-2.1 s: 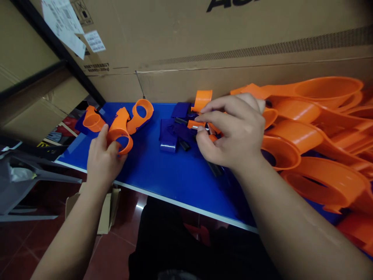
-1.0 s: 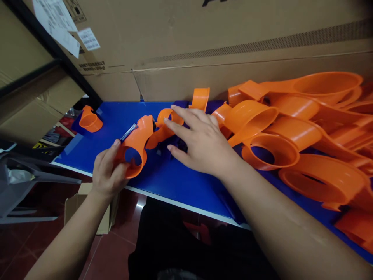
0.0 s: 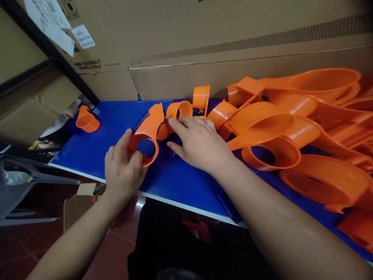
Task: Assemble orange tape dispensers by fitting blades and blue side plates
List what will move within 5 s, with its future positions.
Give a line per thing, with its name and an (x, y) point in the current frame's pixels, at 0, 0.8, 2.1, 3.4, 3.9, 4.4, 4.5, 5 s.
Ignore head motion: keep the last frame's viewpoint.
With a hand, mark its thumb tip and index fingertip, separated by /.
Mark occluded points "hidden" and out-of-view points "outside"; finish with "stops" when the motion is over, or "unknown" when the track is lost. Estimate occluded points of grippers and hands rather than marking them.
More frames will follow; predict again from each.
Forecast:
orange tape dispenser with blue plate: (148, 135) (157, 128) (133, 111) (111, 112) (109, 118) (105, 120) stops
orange tape dispenser body: (175, 116) (186, 110) (157, 92) (153, 96) (152, 95) (157, 92) (158, 91) (163, 71)
left hand: (148, 157)/(139, 158) (161, 151)/(148, 153) (140, 134)/(131, 136) (116, 130)/(108, 118) (116, 125)/(111, 127) (114, 127)/(101, 124) (111, 128)/(92, 125) (165, 92)/(148, 63)
right hand: (171, 141)/(168, 120) (173, 134)/(177, 114) (151, 116)/(147, 95) (157, 123)/(148, 104) (156, 120)/(150, 101) (161, 109)/(157, 90) (162, 106)/(159, 88) (175, 64)/(168, 63)

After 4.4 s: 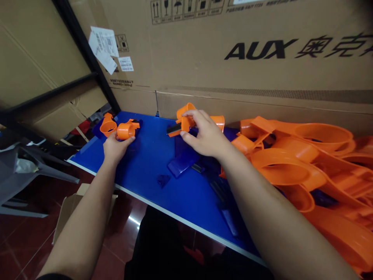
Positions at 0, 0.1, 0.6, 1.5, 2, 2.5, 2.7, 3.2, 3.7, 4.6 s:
orange tape dispenser body: (184, 120) (185, 120) (197, 112) (271, 123) (238, 120) (214, 116) (213, 115) (221, 108) (245, 100) (214, 117)
blue side plate: hidden hidden hidden (255, 129) (228, 117) (203, 115) (203, 115) (221, 103) (254, 87) (217, 106)
left hand: (133, 137)/(121, 133) (132, 138)/(115, 133) (194, 125)/(185, 102) (249, 150)/(248, 113) (225, 131)/(218, 126) (211, 124)/(199, 123) (210, 123)/(198, 125) (217, 130)/(214, 119) (190, 129)/(197, 129) (197, 114)/(197, 103)
right hand: (183, 133)/(182, 117) (184, 131)/(184, 116) (207, 107)/(199, 103) unknown

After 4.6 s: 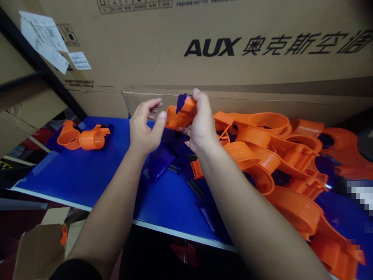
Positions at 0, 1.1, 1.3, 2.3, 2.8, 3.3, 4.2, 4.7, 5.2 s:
orange tape dispenser body: (181, 114) (171, 126) (172, 127) (169, 127) (171, 126) (172, 126) (175, 124) stops
blue side plate: (182, 103) (166, 126) (166, 130) (172, 125) (169, 129) (172, 126) (170, 129) hidden hidden
left hand: (163, 113)/(162, 101) (181, 124)/(164, 121) (182, 127)/(163, 127) (183, 124)/(165, 119) (186, 128)/(163, 127) (184, 129)/(171, 118) (179, 127)/(172, 125) (179, 128)/(172, 125) (177, 127)/(167, 130)
right hand: (200, 89)/(182, 99) (175, 107)/(173, 115) (172, 115)/(173, 120) (180, 111)/(179, 116) (177, 115)/(177, 120) unknown

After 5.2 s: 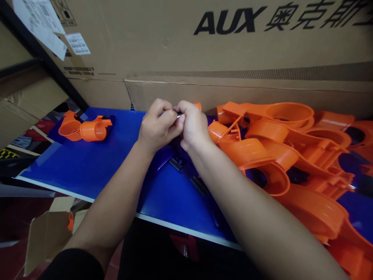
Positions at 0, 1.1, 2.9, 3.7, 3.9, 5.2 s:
orange tape dispenser body: (184, 114) (185, 115) (184, 113) (184, 110) (183, 109) (188, 107)
blue side plate: hidden (179, 114) (176, 113) (170, 122) (170, 118) (170, 116)
left hand: (183, 117)/(171, 121) (172, 123)/(185, 101) (173, 119)/(181, 100) (170, 129)/(170, 126) (175, 132)/(173, 133) (171, 131)/(172, 128)
right hand: (178, 102)/(181, 111) (190, 93)/(188, 102) unknown

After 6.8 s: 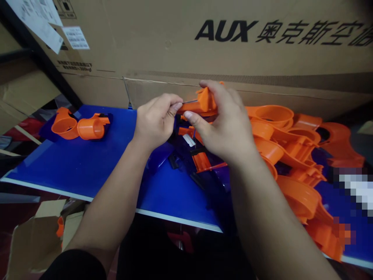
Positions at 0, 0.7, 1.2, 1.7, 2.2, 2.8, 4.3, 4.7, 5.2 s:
orange tape dispenser body: (200, 105) (207, 108) (196, 96) (221, 76) (221, 88) (210, 94) (197, 117) (200, 111) (200, 111)
thin metal blade: (190, 102) (195, 106) (184, 100) (184, 106) hidden hidden hidden hidden hidden
left hand: (181, 103)/(180, 104) (185, 112)/(187, 109) (181, 106)/(179, 107) (177, 110)/(175, 111) (175, 124)/(174, 127) (248, 216)/(230, 169) (228, 216)/(224, 185) (230, 216)/(226, 186) (232, 213)/(226, 186)
right hand: (186, 114)/(195, 86) (213, 116)/(207, 92) (211, 96)/(194, 81) (230, 87)/(220, 62) (226, 97)/(222, 79) (210, 99)/(211, 83) (203, 123)/(192, 107) (199, 117)/(193, 98) (189, 106)/(189, 86)

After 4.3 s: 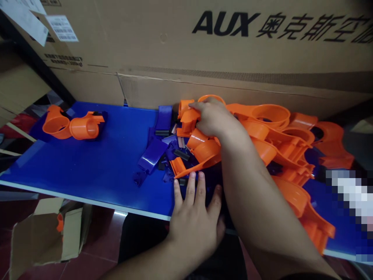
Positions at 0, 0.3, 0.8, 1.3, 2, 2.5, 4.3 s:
orange tape dispenser with blue plate: (86, 127) (86, 127) (86, 127) (86, 127) (86, 127) (86, 127) (217, 122)
left hand: (221, 214)/(219, 185) (223, 214)/(220, 185) (225, 212)/(220, 186) (224, 212)/(220, 184) (227, 214)/(219, 181) (229, 217)/(219, 182) (206, 128)/(201, 106)
right hand: (200, 122)/(189, 105) (196, 116)/(190, 96) (185, 107)/(185, 86) unknown

